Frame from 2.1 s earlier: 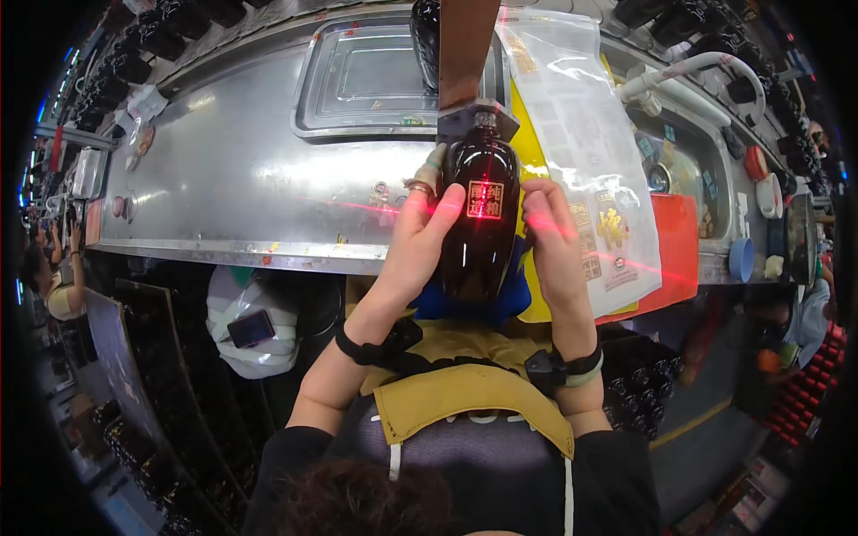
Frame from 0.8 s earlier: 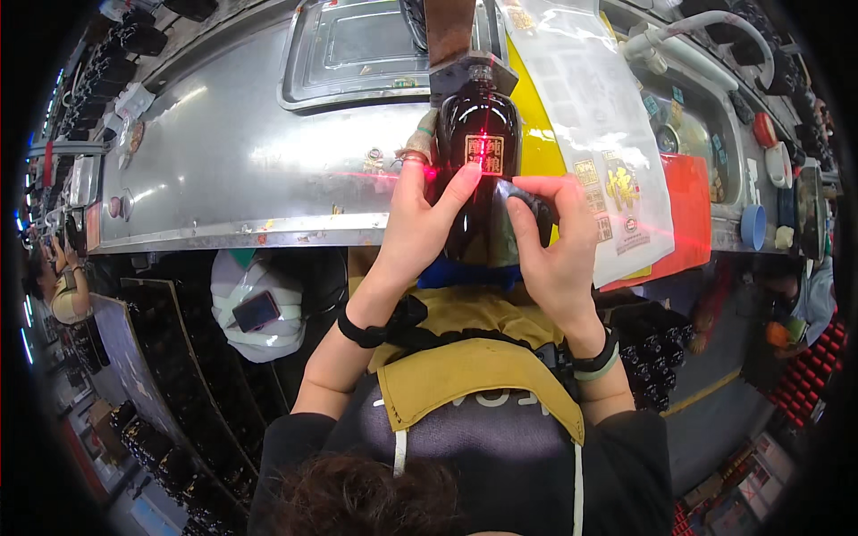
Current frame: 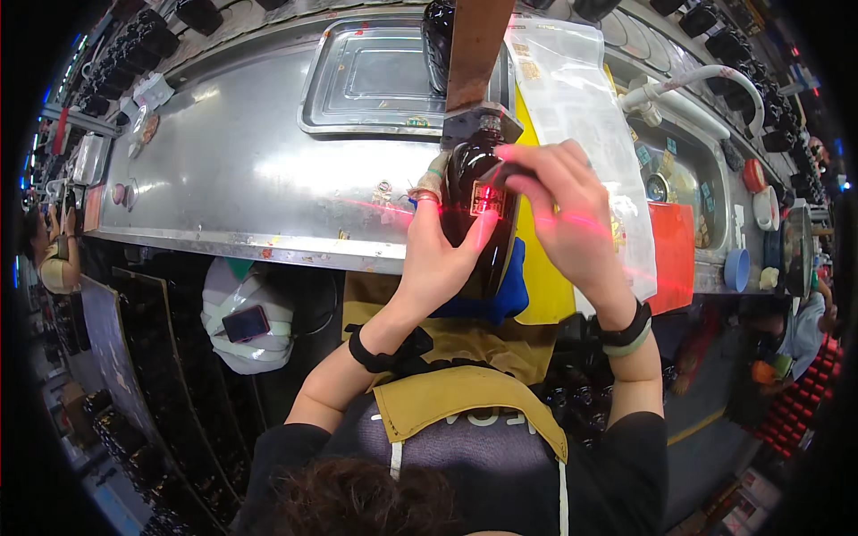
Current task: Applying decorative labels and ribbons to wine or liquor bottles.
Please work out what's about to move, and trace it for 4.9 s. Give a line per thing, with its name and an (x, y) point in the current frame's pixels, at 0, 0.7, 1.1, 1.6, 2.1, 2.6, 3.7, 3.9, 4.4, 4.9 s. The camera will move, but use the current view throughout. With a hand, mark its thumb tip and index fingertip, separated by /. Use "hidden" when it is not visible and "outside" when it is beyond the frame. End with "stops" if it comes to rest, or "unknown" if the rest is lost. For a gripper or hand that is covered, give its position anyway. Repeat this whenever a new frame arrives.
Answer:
dark glass bottle with square gold label: (480, 208) (481, 212) (481, 212) (481, 212) (482, 206) (483, 213) (477, 226) (477, 226) (478, 210) (636, 329)
dark green scraper card: (501, 180) (473, 295) (482, 221) (471, 137) (489, 271) (497, 256) (468, 142) (468, 190) (551, 246) (723, 357)
left hand: (493, 219)/(459, 163) (357, 200)/(379, 165) (367, 185)/(399, 158) (356, 186)/(398, 156) (453, 175)/(457, 147) (482, 185)/(467, 144) (397, 183)/(429, 168) (399, 200)/(432, 181) (481, 202)/(467, 199) (583, 385)/(612, 295)
right hand: (521, 179)/(510, 155) (504, 290)/(482, 297) (503, 225)/(489, 209) (508, 148)/(490, 134) (513, 289)/(489, 295) (534, 264)/(511, 262) (490, 153)/(483, 127) (482, 195)/(476, 180) (531, 262)/(540, 234) (708, 327)/(716, 307)

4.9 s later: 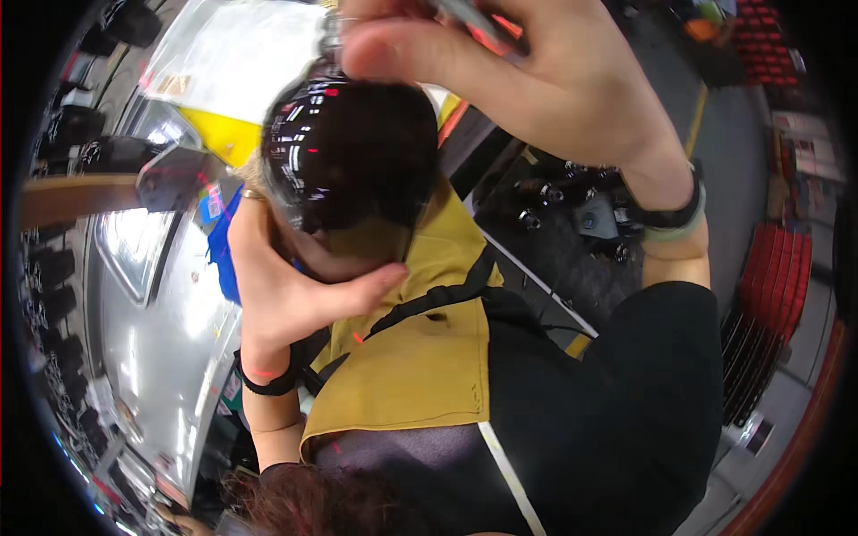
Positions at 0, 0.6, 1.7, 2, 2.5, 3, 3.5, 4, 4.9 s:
dark glass bottle with square gold label: (351, 161) (590, 239) hidden hidden hidden hidden hidden hidden hidden
dark green scraper card: (476, 24) hidden (440, 148) (249, 162) (298, 135) hidden hidden hidden hidden
dark glass bottle: (117, 180) (117, 180) (117, 180) (117, 180) (108, 178) (201, 276) (228, 229) (223, 225) (217, 231)
left hand: (389, 272)/(333, 153) (393, 179)/(372, 98) (217, 252)/(190, 225) (130, 245)/(104, 245) (139, 160)/(119, 156) (183, 275)/(208, 226) (197, 211)/(216, 206) (113, 225)/(104, 225) (85, 116)/(69, 126)
right hand: (304, 65)/(331, 21) (610, 241)/(613, 246) (413, 164)/(393, 146) (231, 197)/(207, 187) (269, 155)/(258, 146) (231, 272)/(191, 206) (219, 193)/(210, 148) (228, 230)/(229, 182) (109, 76)/(94, 55)

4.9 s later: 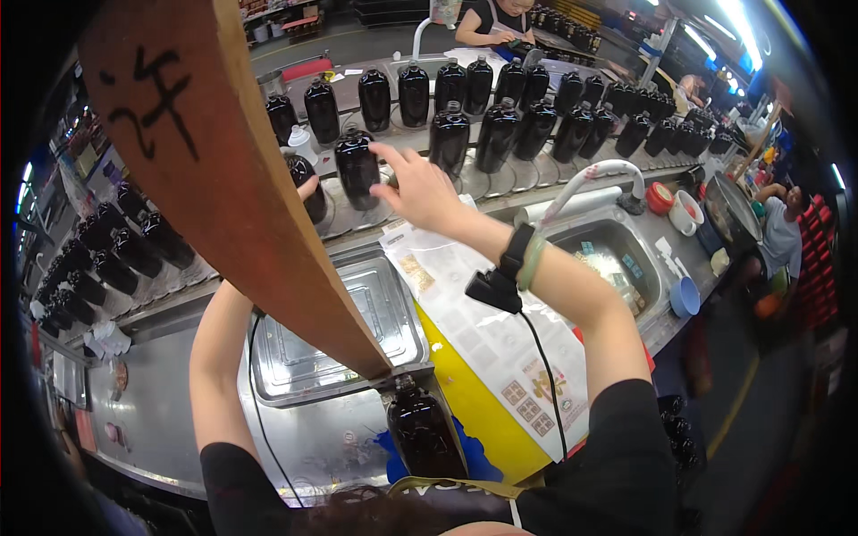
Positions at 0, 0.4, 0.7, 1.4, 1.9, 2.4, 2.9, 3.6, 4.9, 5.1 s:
dark green scraper card: hidden hidden hidden hidden hidden (581, 353) (574, 394) hidden (565, 287) hidden
dark glass bottle: (306, 188) (265, 314) (266, 354) (266, 369) (269, 360) stops
dark glass bottle: (357, 169) (384, 165) (411, 163) (314, 312) (319, 297) stops
gold character decal: (551, 381) (551, 381) (551, 381) (551, 381) (551, 381) (551, 381) (551, 381) (551, 381) (551, 381) (551, 331)
left hand: (311, 178)/(288, 159) (288, 313)/(270, 276) (283, 353)/(261, 316) (284, 358)/(253, 320) (235, 364)/(178, 328) (211, 476)/(169, 458) unknown
right hand: (374, 193)/(373, 149) (368, 158)/(374, 120) (404, 163)/(412, 130) (321, 303)/(296, 273) (482, 104)/(529, 47) (547, 367)/(531, 344) (541, 403)/(526, 388) (456, 482)/(460, 428) (565, 289)/(563, 296) (530, 304)/(548, 288)

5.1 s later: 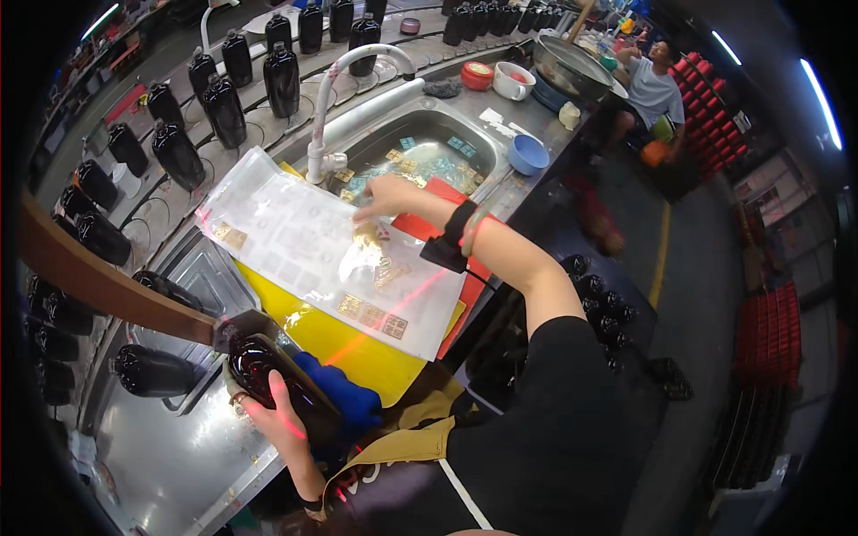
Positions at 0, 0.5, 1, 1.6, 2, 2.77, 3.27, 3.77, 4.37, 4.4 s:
dark green scraper card: hidden hidden hidden (322, 328) (276, 334) (283, 314) (284, 314) (302, 331) stops
dark glass bottle: (279, 386) (278, 378) (271, 368) (271, 385) stops
gold character decal: (369, 236) (373, 222) (315, 242) (257, 407) (274, 394) (278, 380) stops
left hand: (269, 372)/(230, 358) (311, 384)/(269, 380) (325, 388)/(254, 375) (314, 392)/(246, 380) (285, 403)/(245, 378) (315, 400)/(264, 374) (313, 400)/(263, 375) (278, 384)/(247, 362) unknown
right hand: (358, 220)/(375, 199) (366, 211)/(377, 204) (338, 197)/(339, 190) (292, 343)/(279, 337) (263, 361)/(250, 354) (253, 343)/(254, 324) (254, 340)/(254, 325) (272, 357)/(265, 325) stops

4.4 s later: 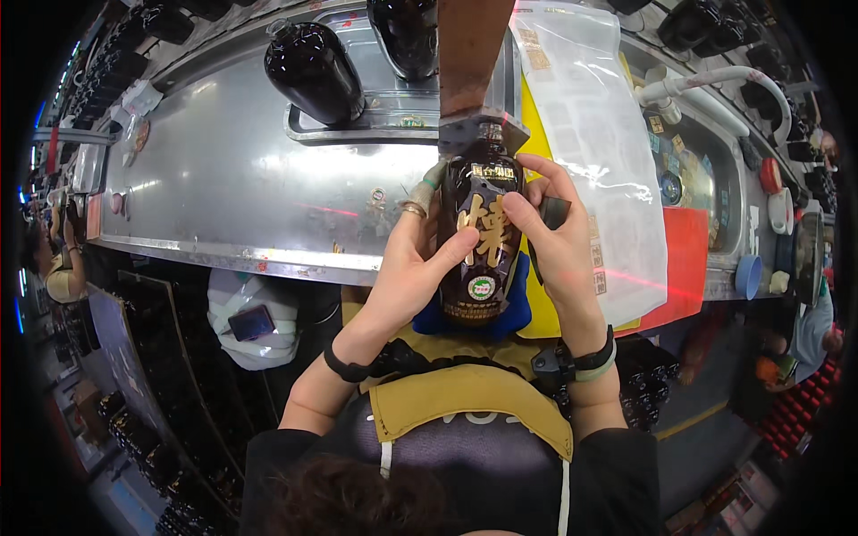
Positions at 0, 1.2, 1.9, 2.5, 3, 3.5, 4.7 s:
dark green scraper card: (554, 212) (553, 222) (545, 239) (544, 237) (544, 236) (564, 243) (536, 267)
gold character decal: (485, 230) (484, 231) (485, 228) (482, 248) (483, 227) (487, 227) (484, 221)
right hand: (499, 200)/(514, 161) (495, 221)/(518, 160) (524, 201)/(531, 157) (503, 236)/(470, 213) (572, 241)/(563, 232) (578, 244)/(581, 229) (488, 287)/(508, 226)

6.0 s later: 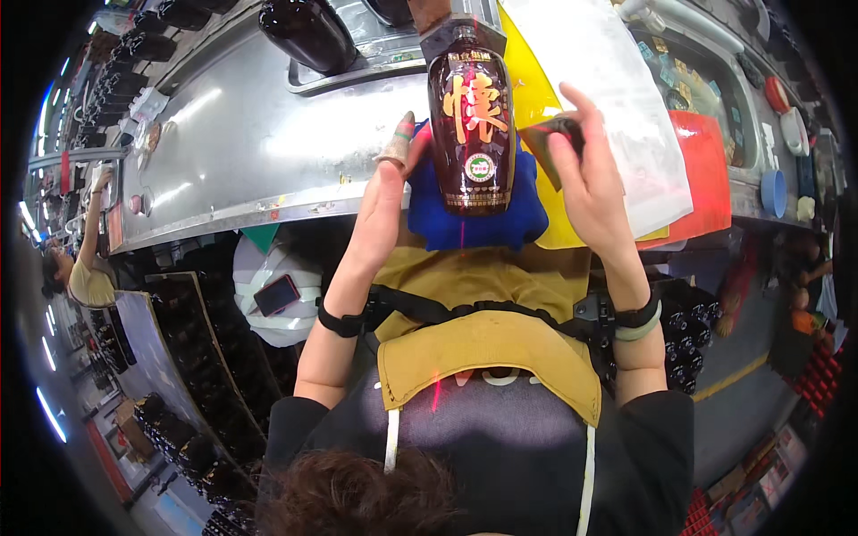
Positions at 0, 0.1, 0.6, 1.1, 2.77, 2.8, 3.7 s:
dark green scraper card: (552, 145) (511, 133) (493, 184) (560, 146) (542, 120) (549, 122) (561, 80)
left hand: (389, 163)/(405, 119) (365, 170)/(409, 123) (368, 217)/(417, 141) (456, 173)/(421, 115) (494, 207)/(443, 119) (494, 207)/(443, 120) (465, 106)/(429, 63)
right hand: (523, 153)/(541, 104) (529, 143)/(517, 109) (510, 230)/(492, 208) (569, 140)/(584, 103) (541, 113)/(546, 91) (551, 108)/(557, 88) (556, 59)/(555, 43)

